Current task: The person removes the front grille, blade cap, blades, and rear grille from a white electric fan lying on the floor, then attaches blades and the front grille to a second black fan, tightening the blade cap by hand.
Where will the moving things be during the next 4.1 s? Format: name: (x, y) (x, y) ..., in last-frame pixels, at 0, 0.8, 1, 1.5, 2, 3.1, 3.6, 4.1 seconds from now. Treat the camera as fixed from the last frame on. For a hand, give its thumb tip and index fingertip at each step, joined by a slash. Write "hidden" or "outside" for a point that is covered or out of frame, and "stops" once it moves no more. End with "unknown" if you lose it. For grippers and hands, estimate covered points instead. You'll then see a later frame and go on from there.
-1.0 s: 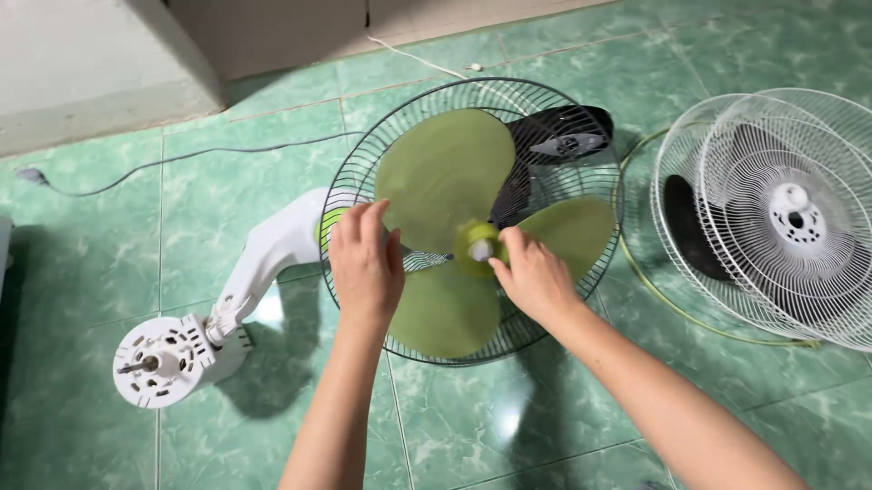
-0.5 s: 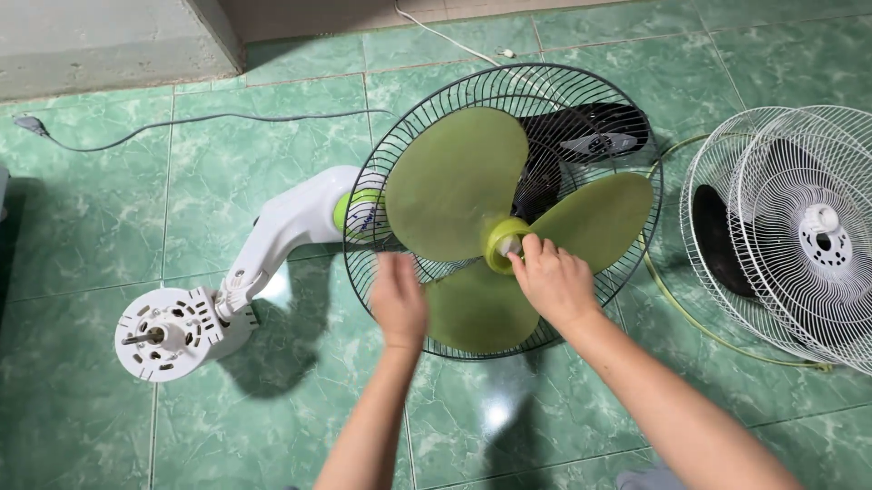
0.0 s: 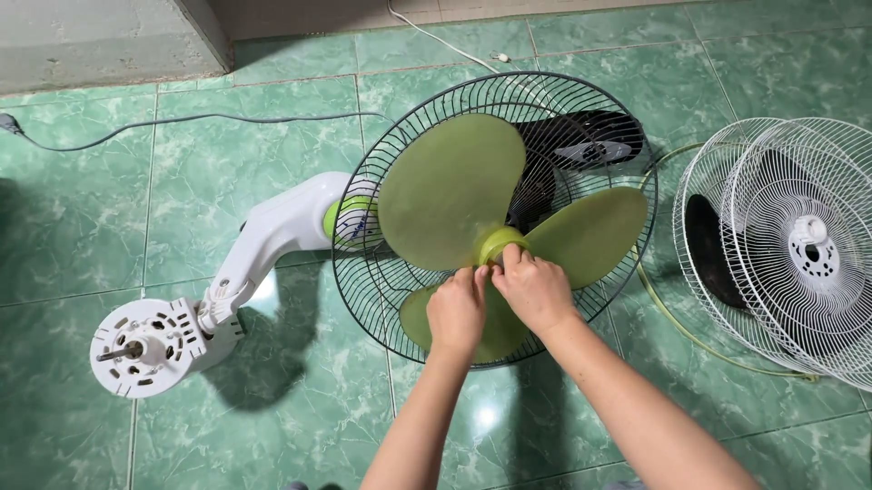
black fan with rear wire grille: (526, 197) (526, 197) (527, 195) (526, 194) (527, 192) (511, 191) stops
left hand: (483, 269)/(471, 280) (484, 263)/(468, 285) (484, 263)/(468, 279) (477, 260)/(465, 274) (402, 223)/(410, 232) (390, 254)/(401, 264) (387, 246)/(399, 258) (387, 244)/(397, 256)
right hand: (496, 267)/(516, 265) (513, 257)/(516, 249) (510, 260)/(516, 254) (496, 262)/(522, 261) (493, 257)/(516, 259) (505, 254)/(515, 243) (494, 248)/(512, 247) (490, 247)/(512, 247)

